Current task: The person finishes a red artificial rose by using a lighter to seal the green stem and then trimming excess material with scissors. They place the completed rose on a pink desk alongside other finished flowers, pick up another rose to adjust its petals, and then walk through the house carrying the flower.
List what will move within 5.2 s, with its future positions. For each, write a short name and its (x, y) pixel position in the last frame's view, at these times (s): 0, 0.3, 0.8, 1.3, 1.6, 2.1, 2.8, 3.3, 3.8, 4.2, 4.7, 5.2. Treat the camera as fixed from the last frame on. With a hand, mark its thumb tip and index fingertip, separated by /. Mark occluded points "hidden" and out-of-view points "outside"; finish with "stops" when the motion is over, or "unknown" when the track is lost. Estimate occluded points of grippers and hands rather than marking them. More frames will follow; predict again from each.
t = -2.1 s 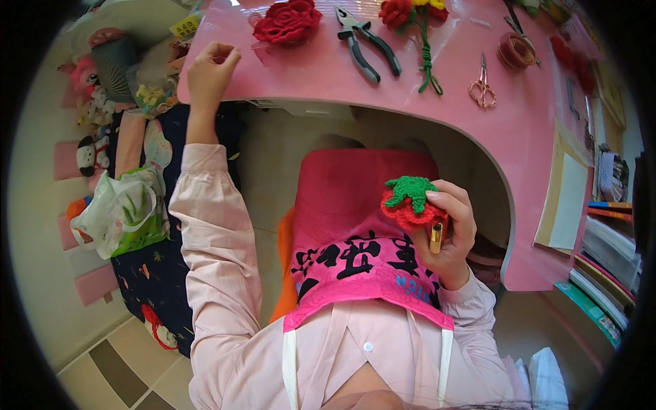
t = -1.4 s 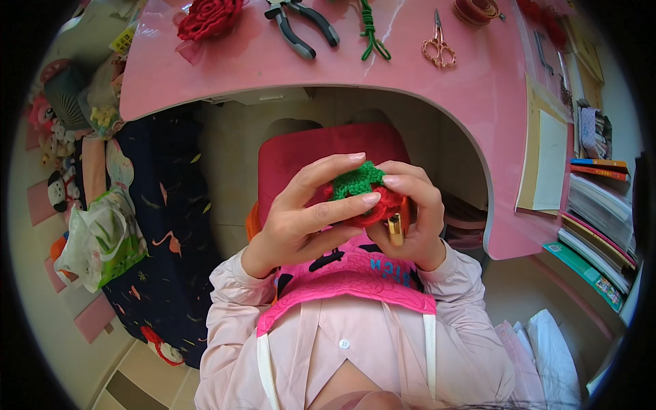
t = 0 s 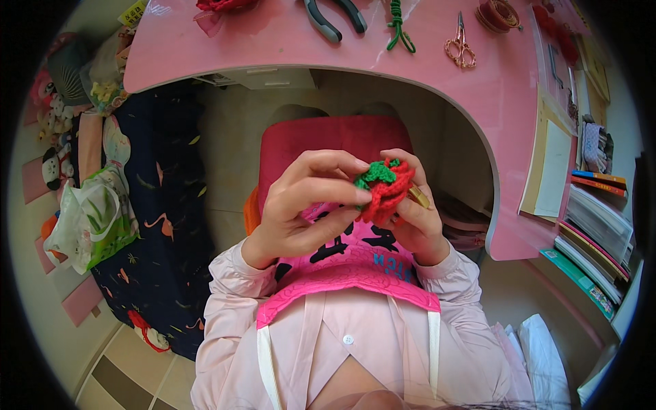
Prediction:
red crocheted rose with green sepals: (383, 189) (385, 198) (361, 159) (364, 150) (369, 158) (373, 170) (373, 173) (371, 178) (374, 177) stops
orange and gold lighter: (418, 196) (421, 206) (418, 188) (429, 182) (424, 194) (422, 192) (415, 208) (418, 203) (418, 205) (419, 205) (418, 223) (422, 224)
left hand: (354, 213)/(364, 196) (359, 242)/(369, 198) (317, 153)/(339, 118) (318, 149)/(344, 117) (317, 148)/(353, 128) (342, 199)/(322, 144) (348, 200)/(345, 195) (350, 208)/(333, 160) (348, 203)/(351, 196) (350, 210)/(343, 191) (344, 207)/(339, 193) (340, 208)/(337, 201)
right hand: (398, 202)/(382, 149) (389, 214)/(389, 155) (381, 194)/(387, 147) (398, 178)/(403, 135) (367, 206)/(401, 145) (365, 204)/(390, 141) (364, 201)/(386, 156) (359, 206)/(384, 152) (361, 204)/(389, 148) (358, 209)/(388, 151) (360, 207)/(389, 165) (362, 207)/(395, 166)

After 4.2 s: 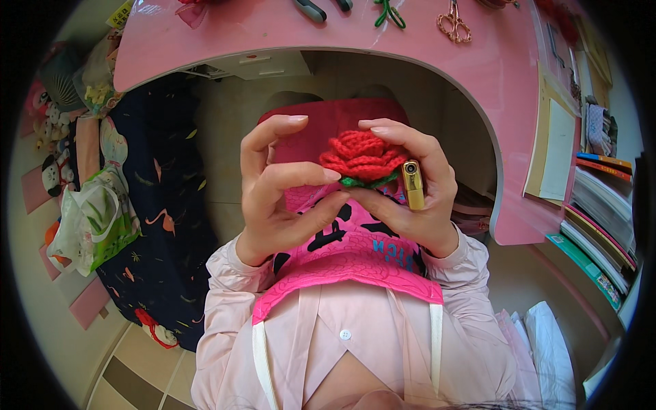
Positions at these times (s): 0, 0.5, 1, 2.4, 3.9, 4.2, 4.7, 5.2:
red crocheted rose with green sepals: (363, 159) (363, 163) (367, 161) (365, 169) (359, 183) (363, 184) stops
orange and gold lighter: (413, 184) (412, 204) (416, 205) (515, 93) stops
small rose-gold scissors: (453, 20) (453, 20) (453, 20) (452, 12) (370, 244) (372, 242) (363, 235) (359, 234)
left hand: (342, 194)/(331, 173) (336, 191)/(327, 176) (331, 192)/(326, 184) (343, 185)/(350, 143) (332, 198)/(322, 171) (335, 199)/(327, 173) (341, 200)/(334, 181) (343, 204)/(335, 182)
right hand: (350, 193)/(378, 128) (352, 190)/(377, 142) (354, 190)/(384, 142) (448, 27)/(457, 24) (369, 294)/(361, 260) (372, 292)/(363, 257) (363, 269)/(359, 220) (351, 268)/(356, 209)

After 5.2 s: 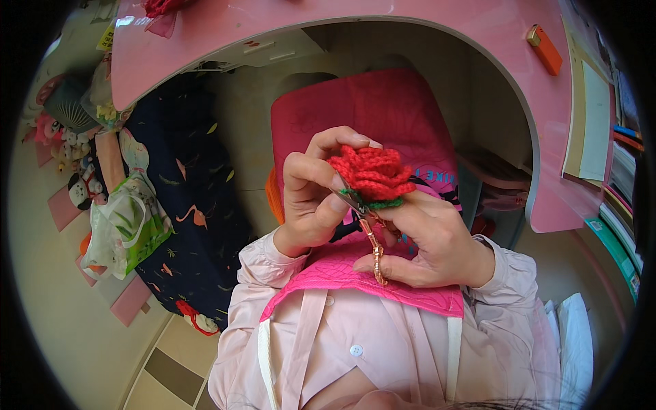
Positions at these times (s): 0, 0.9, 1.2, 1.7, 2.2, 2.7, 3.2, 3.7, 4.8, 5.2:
small rose-gold scissors: (370, 232) (374, 221) (377, 227) (377, 226) (382, 219) (387, 217) (389, 214) stops
left hand: (347, 202)/(335, 177) (343, 201)/(336, 179) (346, 200)/(338, 179) (346, 199)/(340, 180) (351, 196)/(340, 177) (356, 202)/(352, 181) stops
right hand: (364, 268)/(364, 204) (365, 257)/(371, 216) (371, 268)/(373, 219) (376, 262)/(378, 211) (382, 252)/(384, 216) (392, 261)/(397, 221) (395, 254)/(399, 221) (399, 254)/(406, 226) (391, 256)/(402, 217) (394, 250)/(404, 218)

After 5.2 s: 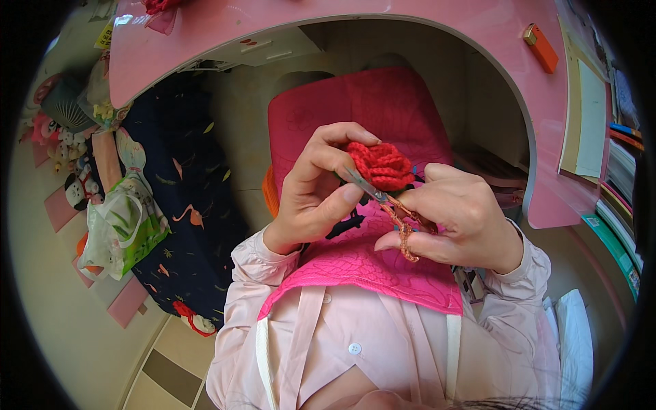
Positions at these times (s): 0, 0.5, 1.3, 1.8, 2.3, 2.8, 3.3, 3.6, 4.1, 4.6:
red crocheted rose with green sepals: (381, 167) (381, 167) (384, 169) (385, 169) (384, 168) (381, 162) (365, 147) (362, 141) (359, 149) (357, 152)
small rose-gold scissors: (390, 207) (392, 205) (397, 200) (399, 199) (398, 195) (399, 186) (425, 157) (419, 146) (415, 161) (414, 162)
left hand: (357, 194)/(353, 172) (357, 194)/(356, 178) (362, 194)/(363, 175) (367, 195)/(366, 178) (365, 191)/(364, 177) (363, 183)/(361, 169) (343, 170)/(337, 149) (351, 173)/(336, 155) (352, 190)/(341, 179) (329, 182)/(323, 168)
right hand: (393, 246)/(403, 213) (396, 244)/(413, 206) (408, 239)/(425, 207) (413, 230)/(432, 200) (420, 208)/(441, 202) (405, 208)/(433, 197) (373, 203)/(387, 130) (359, 182)/(381, 114) (362, 185)/(378, 125) (359, 187)/(378, 132)

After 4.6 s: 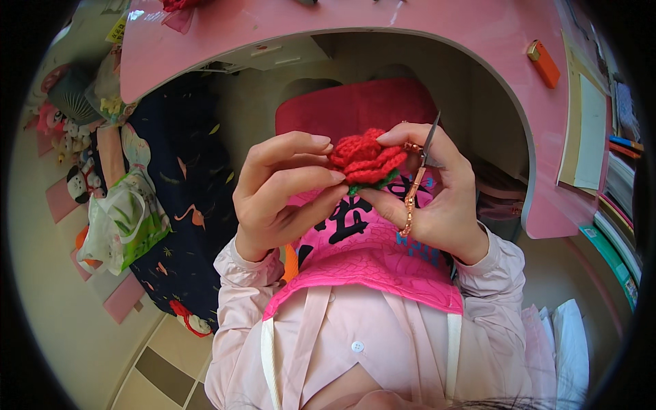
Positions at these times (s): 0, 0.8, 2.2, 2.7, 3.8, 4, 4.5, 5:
red crocheted rose with green sepals: (366, 160) (373, 143) (362, 135) (378, 155) (381, 143) (381, 144) (374, 158) (382, 139)
small rose-gold scissors: (419, 171) (419, 149) (427, 147) (431, 165) (418, 159) (418, 157) (483, 26) (484, 22)
left hand: (338, 188)/(334, 174) (170, 49)/(164, 46) (360, 175)/(340, 141) (344, 183)/(340, 167) (360, 160)/(350, 140) (352, 157)/(344, 140) (336, 156)/(335, 145) (365, 158)/(355, 142)
right hand: (367, 194)/(387, 142) (380, 174)/(394, 116) (368, 176)/(390, 99) (359, 195)/(382, 121) (368, 178)/(392, 100) (367, 184)/(396, 96) (481, 28)/(503, 19) (533, 71)/(549, 58)

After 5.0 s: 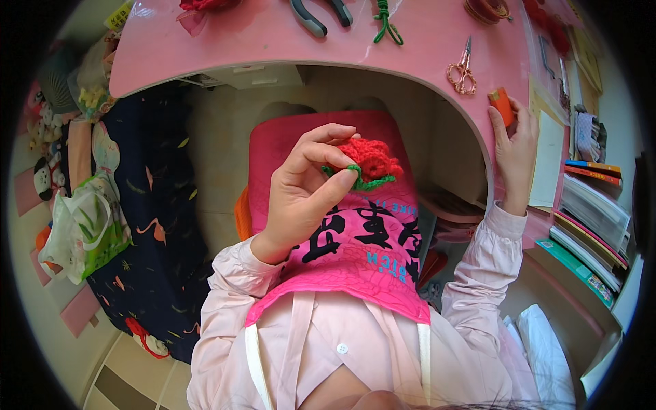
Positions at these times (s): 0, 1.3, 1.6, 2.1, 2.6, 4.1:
orange and gold lighter: (501, 107) (413, 184) (417, 187) (416, 226) (438, 194) (422, 195)
left hand: (350, 180)/(345, 165) (359, 180)/(356, 163) (358, 180)/(354, 163) (358, 181)/(356, 165) (352, 182)/(348, 168) (367, 216)/(328, 135)
right hand: (497, 109)/(513, 98) (382, 192)/(417, 148) (383, 195)/(417, 152) (384, 206)/(383, 157) (411, 174)/(409, 129) (421, 171)/(387, 135)

